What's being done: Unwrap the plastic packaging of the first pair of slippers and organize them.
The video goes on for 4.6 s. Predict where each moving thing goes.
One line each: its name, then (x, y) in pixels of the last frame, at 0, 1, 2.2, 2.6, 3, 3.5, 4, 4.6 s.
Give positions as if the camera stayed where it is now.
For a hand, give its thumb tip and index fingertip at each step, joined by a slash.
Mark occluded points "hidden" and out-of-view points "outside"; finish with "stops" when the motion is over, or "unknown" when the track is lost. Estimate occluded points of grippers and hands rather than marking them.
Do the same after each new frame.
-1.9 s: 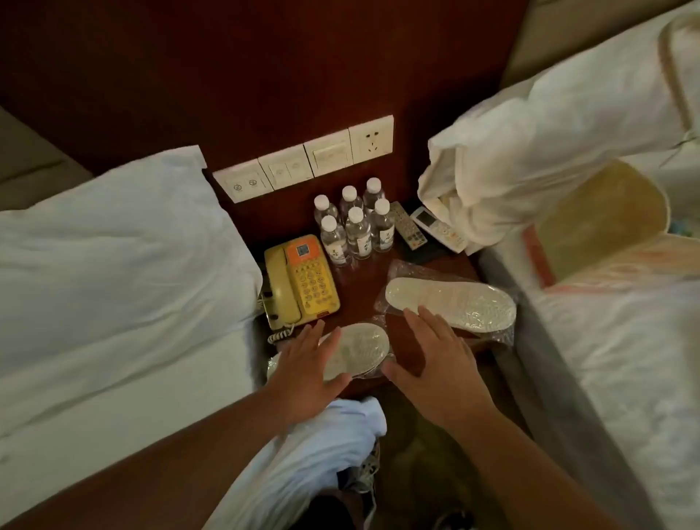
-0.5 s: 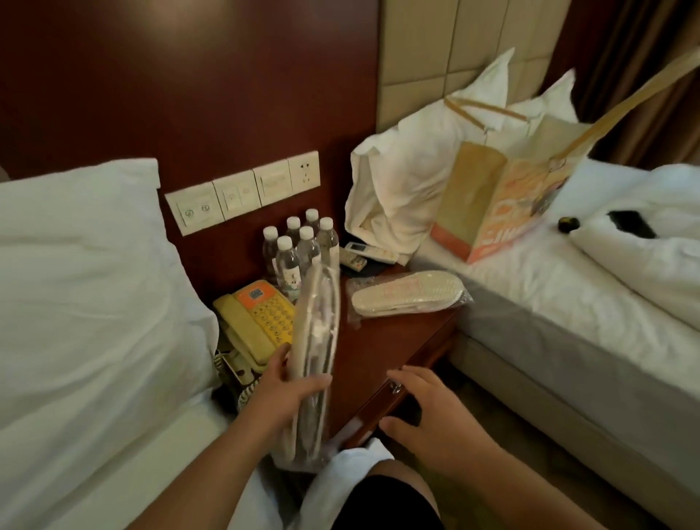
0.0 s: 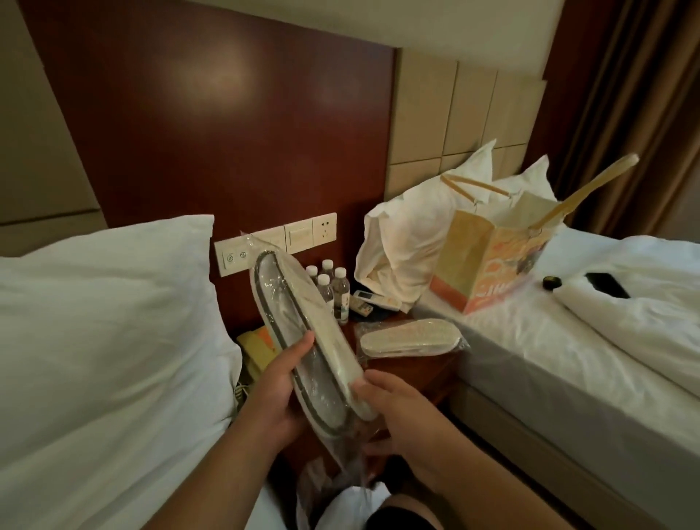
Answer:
pair of white slippers with dark trim: (312, 337) (310, 353) (346, 363) (365, 380) (377, 368) (380, 376) (411, 390) (450, 379)
clear plastic wrapper: (308, 361) (305, 351) (345, 374) (330, 395) (333, 384) (337, 378) (340, 372) (326, 388)
left hand: (316, 334)/(335, 337) (293, 327)/(336, 332) (280, 321)/(299, 326) (253, 315)/(274, 316) (291, 352)/(308, 360) (340, 342)/(335, 346) (333, 341)/(330, 345) (291, 375)/(294, 369)
right hand: (352, 381)/(357, 377) (366, 392)/(390, 360) (402, 384)/(400, 372) (414, 397)/(417, 389) (421, 379)/(418, 371) (420, 392)/(419, 383) (445, 400)/(443, 390) (492, 391)/(489, 380)

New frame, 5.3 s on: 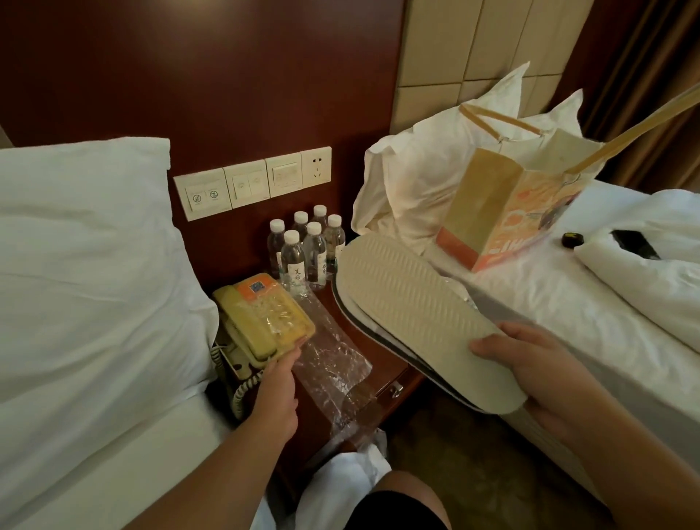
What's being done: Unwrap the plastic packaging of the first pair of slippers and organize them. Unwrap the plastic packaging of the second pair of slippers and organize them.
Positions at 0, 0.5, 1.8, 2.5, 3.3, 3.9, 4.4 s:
pair of white slippers with dark trim: (421, 322) (309, 323) (324, 362) stops
pair of white slippers with grey logos: (455, 288) (455, 288) (455, 288) (405, 285) hidden hidden hidden
clear plastic wrapper: (459, 291) (459, 291) (459, 291) (402, 286) hidden hidden hidden
left hand: (300, 347)/(289, 350) (245, 345)/(252, 347) (284, 324)/(283, 310) (294, 326)/(297, 315) (449, 300)/(400, 252) (371, 298)/(349, 281) (339, 318)/(325, 293)
right hand: (473, 347)/(466, 338) (342, 341)/(341, 338) (388, 302)/(394, 318) (416, 307)/(428, 316) (418, 222)/(477, 180) (529, 234)/(529, 175) (442, 260)/(483, 213)

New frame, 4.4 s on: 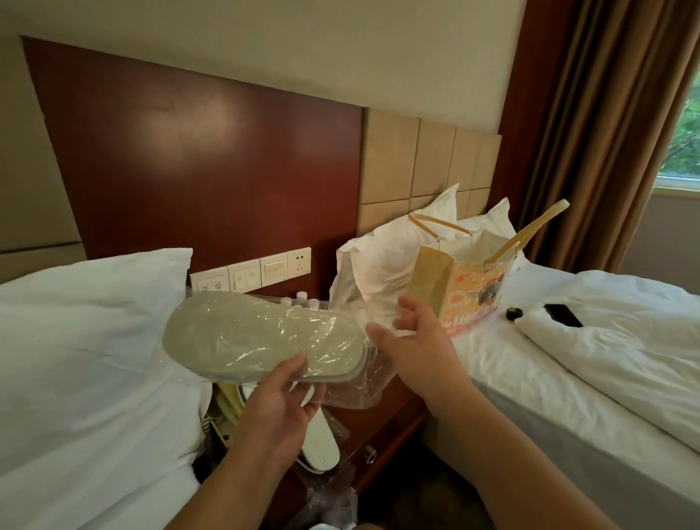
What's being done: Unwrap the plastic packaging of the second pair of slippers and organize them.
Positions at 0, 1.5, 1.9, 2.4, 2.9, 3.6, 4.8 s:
pair of white slippers with grey logos: (266, 338) (278, 341) (304, 336) (322, 354) (326, 332) (330, 347) (449, 357)
clear plastic wrapper: (281, 344) (295, 348) (312, 347) (301, 346) (294, 317) (265, 312) (365, 346)
left hand: (309, 361)/(301, 348) (318, 371)/(314, 357) (326, 362)/(324, 355) (238, 337)/(240, 338) (275, 332)/(281, 336) (300, 343)/(303, 346) (352, 376)/(337, 363)
right hand: (367, 320)/(395, 293) (374, 350)/(369, 333) (358, 370)/(352, 345) (379, 379)/(372, 351) (365, 366)/(366, 346) (371, 371)/(369, 355) (469, 378)/(465, 378)

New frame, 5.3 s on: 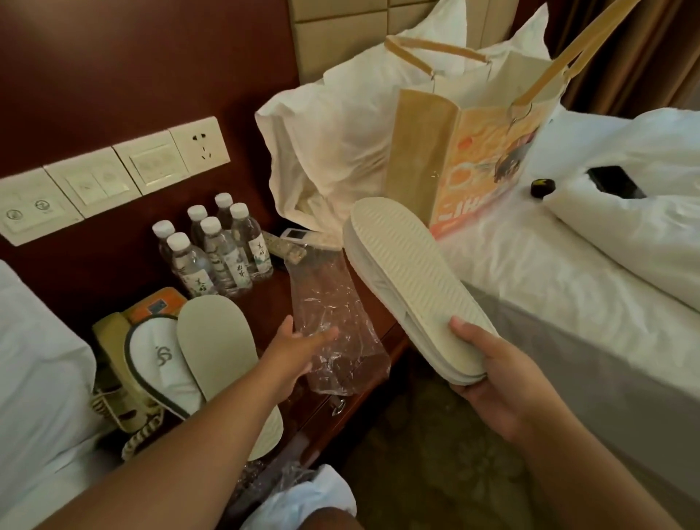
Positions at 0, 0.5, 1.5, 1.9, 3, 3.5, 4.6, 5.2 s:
pair of white slippers with grey logos: (418, 290) (332, 305) (269, 360) (275, 396) outside (154, 446) (277, 335) (299, 433)
clear plastic wrapper: (331, 319) (332, 377) stops
left hand: (340, 330)/(291, 317) (320, 326)/(332, 309) (195, 376)/(180, 313) (122, 372)/(196, 358) (87, 502)/(152, 362) outside (218, 422)/(186, 350) (230, 519)/(217, 515)
right hand: (451, 326)/(440, 316) (357, 341)/(357, 328) (347, 358)/(371, 308) (399, 371)/(364, 354) unknown

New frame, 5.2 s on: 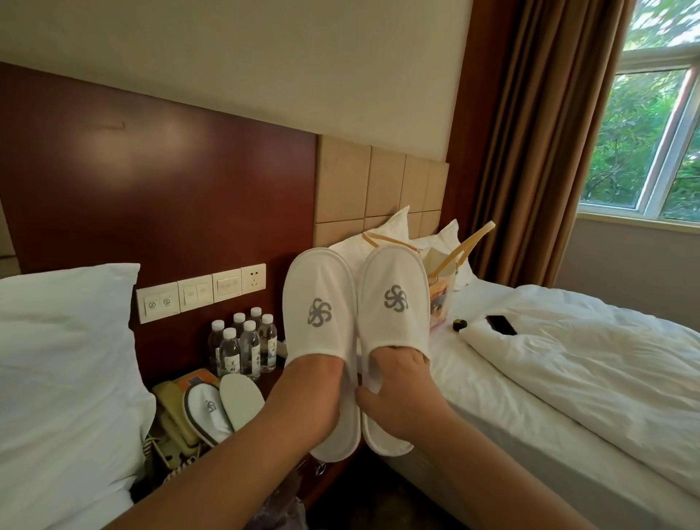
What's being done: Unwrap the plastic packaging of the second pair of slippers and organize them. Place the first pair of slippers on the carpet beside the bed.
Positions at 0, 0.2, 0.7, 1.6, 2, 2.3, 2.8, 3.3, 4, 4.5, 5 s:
pair of white slippers with grey logos: (357, 348) (364, 346) (381, 361) (389, 385) (379, 378) (378, 379) (387, 388) (496, 398) (601, 434) (679, 523) outside
left hand: (330, 383)/(327, 382) (347, 378)/(342, 379) (296, 302)/(286, 298) (299, 332)/(311, 346) (300, 341)/(310, 346) (294, 349)/(307, 359) (292, 364)/(304, 376) (429, 378)/(404, 304) (574, 479)/(568, 446) outside/(610, 510) outside
right hand: (354, 387)/(370, 379) (350, 377)/(367, 363) (384, 362)/(372, 356) (392, 379)/(399, 371) (410, 380)/(395, 349) (368, 366)/(373, 339) (377, 370)/(382, 365) (464, 355)/(477, 361) (577, 452)/(577, 417) outside outside

